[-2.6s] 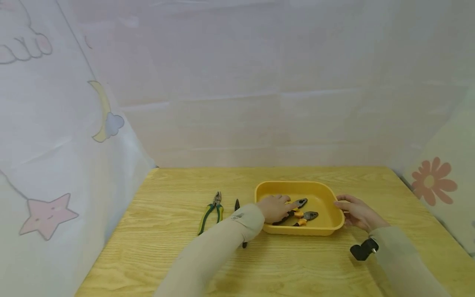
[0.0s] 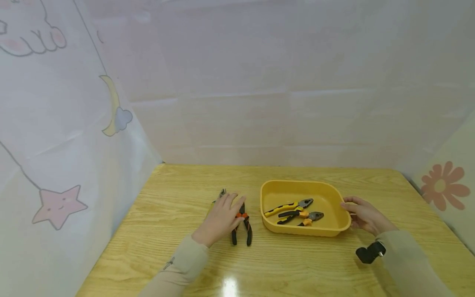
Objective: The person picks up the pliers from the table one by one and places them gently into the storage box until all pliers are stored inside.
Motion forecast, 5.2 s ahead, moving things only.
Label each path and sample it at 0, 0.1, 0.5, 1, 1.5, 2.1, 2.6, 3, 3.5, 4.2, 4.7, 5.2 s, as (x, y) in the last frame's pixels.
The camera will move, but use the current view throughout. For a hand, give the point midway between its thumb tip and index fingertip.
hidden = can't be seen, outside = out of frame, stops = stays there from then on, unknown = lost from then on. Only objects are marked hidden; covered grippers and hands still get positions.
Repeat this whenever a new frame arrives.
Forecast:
green and yellow pliers: (221, 196) (221, 196) (221, 196) (221, 196) (221, 196) (222, 204) (221, 203) (223, 203) (222, 203) (222, 199) (226, 196) (236, 194)
left hand: (249, 209) (246, 210) (240, 213) (236, 216) (232, 215) (231, 218) (233, 214) (232, 216) (229, 215) (229, 211) (232, 208) (240, 207)

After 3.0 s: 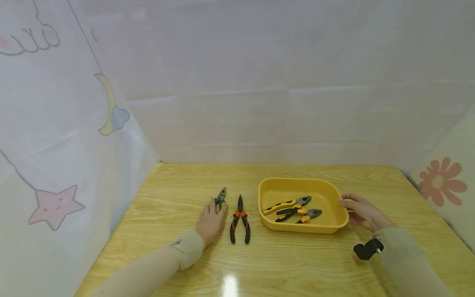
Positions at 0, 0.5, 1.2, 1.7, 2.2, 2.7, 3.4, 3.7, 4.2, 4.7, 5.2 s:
green and yellow pliers: (219, 202) (218, 202) (219, 198) (222, 194) (232, 192) (241, 192) (252, 195) (255, 197) (263, 196) (271, 194) (276, 194)
left hand: (230, 214) (227, 213) (227, 210) (230, 207) (237, 206) (245, 207) (255, 208) (258, 209) (264, 210) (272, 208) (275, 206)

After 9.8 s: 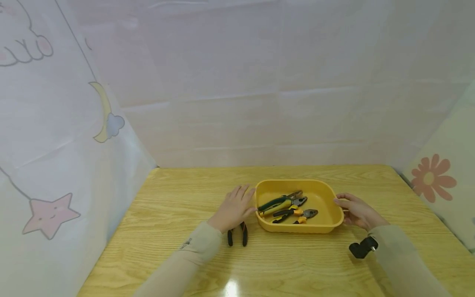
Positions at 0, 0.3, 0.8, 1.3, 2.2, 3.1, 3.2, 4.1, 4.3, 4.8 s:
black and red needle-nose pliers: (239, 231) (239, 231) (239, 231) (239, 231) (239, 220) (232, 217) (231, 217) (232, 205) (233, 204) (239, 202)
left hand: (261, 200) (255, 205) (251, 210) (251, 217) (256, 230) (243, 227) (242, 227) (241, 216) (243, 215) (248, 212)

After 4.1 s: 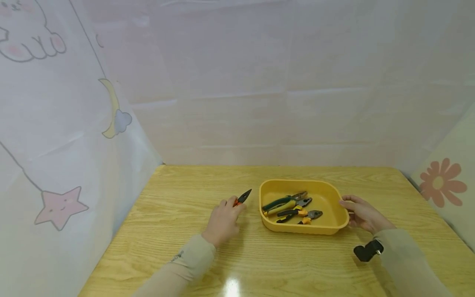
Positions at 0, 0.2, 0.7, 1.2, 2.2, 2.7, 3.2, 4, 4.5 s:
black and red needle-nose pliers: (238, 202) (240, 201) (246, 199) (252, 198) (264, 198) (269, 197) (274, 196) (280, 195) (285, 194)
left hand: (245, 215) (247, 214) (252, 211) (259, 211) (271, 211) (276, 212) (281, 211) (286, 207) (290, 209)

